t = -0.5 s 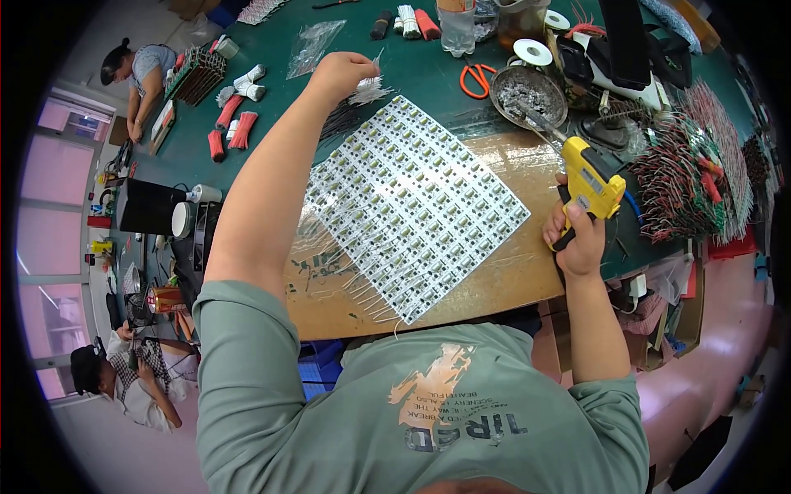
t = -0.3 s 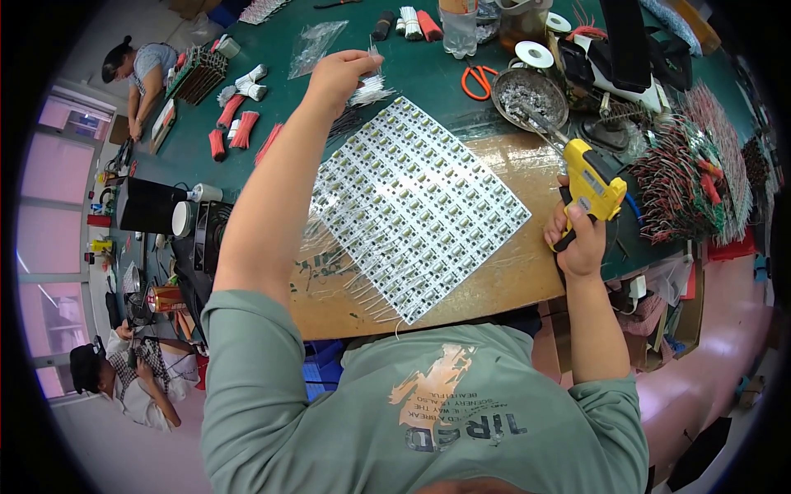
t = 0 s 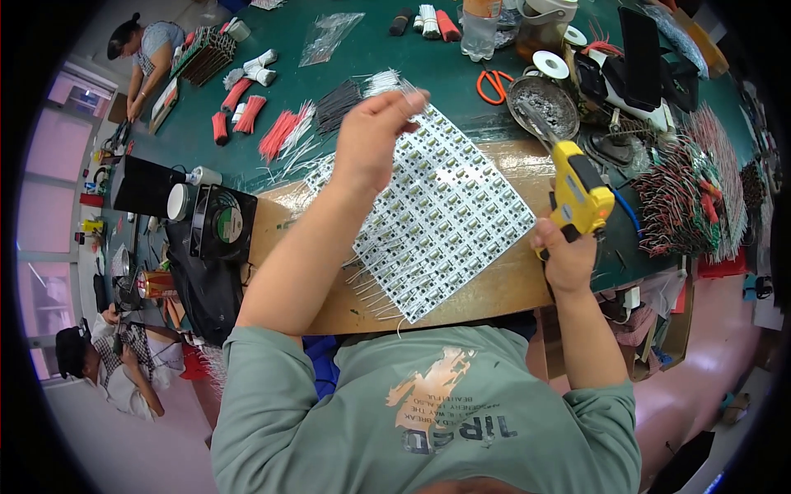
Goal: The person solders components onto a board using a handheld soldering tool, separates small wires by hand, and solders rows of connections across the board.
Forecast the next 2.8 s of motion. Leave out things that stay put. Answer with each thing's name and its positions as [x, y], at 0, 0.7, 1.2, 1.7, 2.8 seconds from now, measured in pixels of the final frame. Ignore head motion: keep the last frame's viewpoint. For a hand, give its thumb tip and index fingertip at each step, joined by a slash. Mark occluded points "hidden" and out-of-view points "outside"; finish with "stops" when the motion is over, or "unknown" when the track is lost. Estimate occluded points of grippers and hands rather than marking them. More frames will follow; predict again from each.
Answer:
yellow soldering gun: [578, 190] [475, 147] [458, 149] [471, 141] [478, 91]
small bunch of white wires: [410, 95] [401, 160] [405, 173] [415, 181] [447, 218]
left hand: [415, 98]/[424, 98] [403, 165]/[416, 168] [404, 178]/[418, 174] [414, 185]/[421, 194] [439, 227]/[441, 220]
right hand: [540, 218]/[551, 195] [436, 198]/[444, 175] [423, 201]/[432, 190] [435, 189]/[443, 177] [447, 140]/[460, 130]

